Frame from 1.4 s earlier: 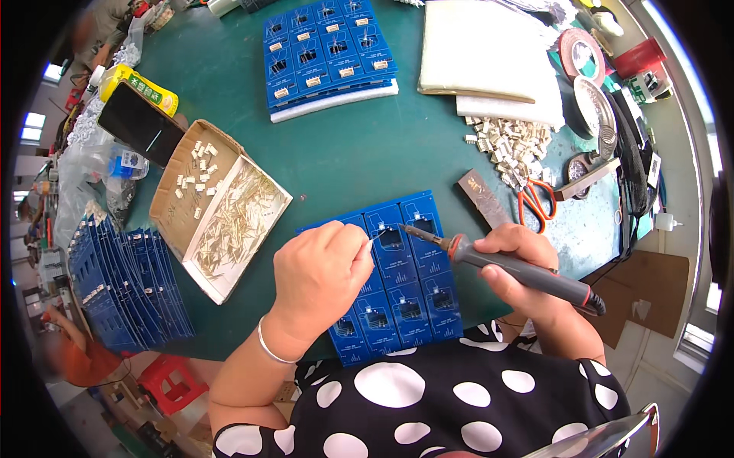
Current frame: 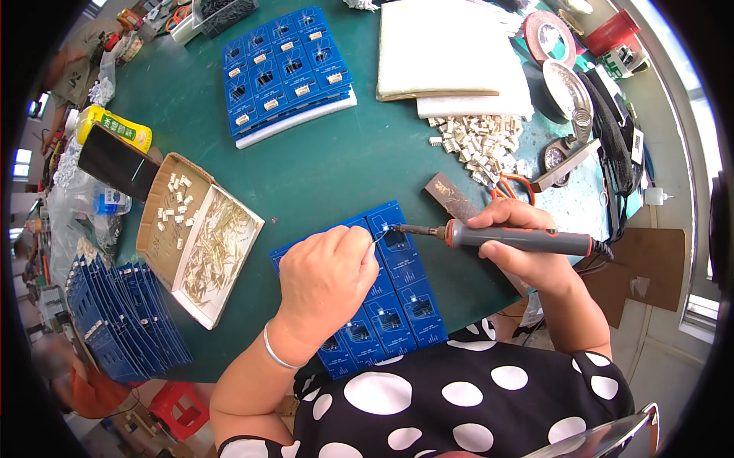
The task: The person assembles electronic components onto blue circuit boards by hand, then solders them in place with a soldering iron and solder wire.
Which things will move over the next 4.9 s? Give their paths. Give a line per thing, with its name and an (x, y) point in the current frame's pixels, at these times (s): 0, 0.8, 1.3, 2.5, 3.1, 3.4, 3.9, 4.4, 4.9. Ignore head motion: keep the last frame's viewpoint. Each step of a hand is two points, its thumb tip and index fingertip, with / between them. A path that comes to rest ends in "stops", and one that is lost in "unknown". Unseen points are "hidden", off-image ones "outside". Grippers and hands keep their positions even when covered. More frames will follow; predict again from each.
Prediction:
gray and red soldering iron: (495, 237) (494, 240) (509, 283) (497, 278) (523, 248) (504, 282) (502, 281) (487, 303) (467, 294)
thin solder wire: (377, 237) (385, 239) (380, 245) (383, 244) (374, 244) (392, 244) (394, 244) (345, 250) (355, 254)
left hand: (363, 249)/(358, 251) (373, 247)/(370, 248) (367, 249)/(368, 247) (368, 247)/(371, 238) (360, 248)/(360, 244) (379, 249)/(378, 243) (377, 247)/(378, 243) (329, 254)/(328, 254) (335, 258)/(337, 255)
right hand: (479, 251)/(472, 226) (478, 255)/(469, 228) (496, 295)/(483, 272) (488, 291)/(469, 275) (527, 275)/(512, 249) (494, 298)/(481, 277) (490, 298)/(474, 277) (478, 315)/(471, 287) (458, 309)/(445, 283)

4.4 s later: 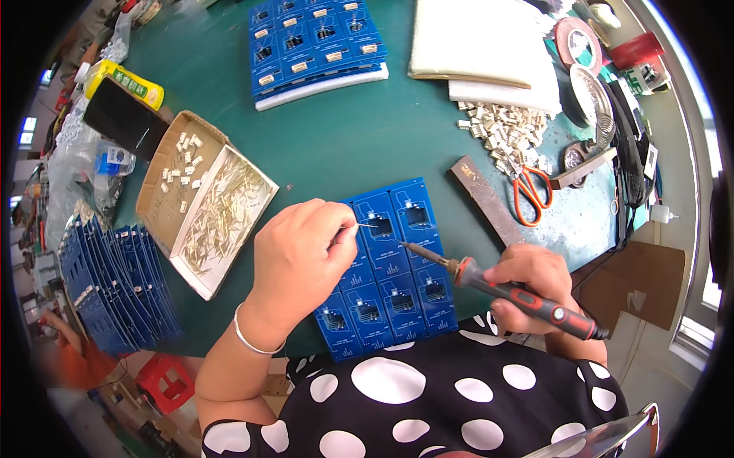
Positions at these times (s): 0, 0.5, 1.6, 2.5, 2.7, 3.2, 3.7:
gray and red soldering iron: (502, 291) (484, 280) (482, 283) (453, 290) (447, 288) (447, 288) (453, 287)
thin solder wire: (361, 224) (371, 230) (356, 226) (335, 242) (333, 243) (344, 247) (312, 242)
left hand: (344, 228)/(343, 228) (349, 233)/(353, 230) (343, 232)/(342, 228) (319, 249)/(316, 247) (317, 248)/(313, 248) (326, 252)/(324, 250) (300, 252)/(299, 249)
right hand: (492, 303)/(488, 273) (472, 295)/(463, 267) (475, 298)/(461, 272) (450, 309)/(434, 281) (443, 307)/(428, 279) (443, 307)/(427, 278) (452, 305)/(435, 277)

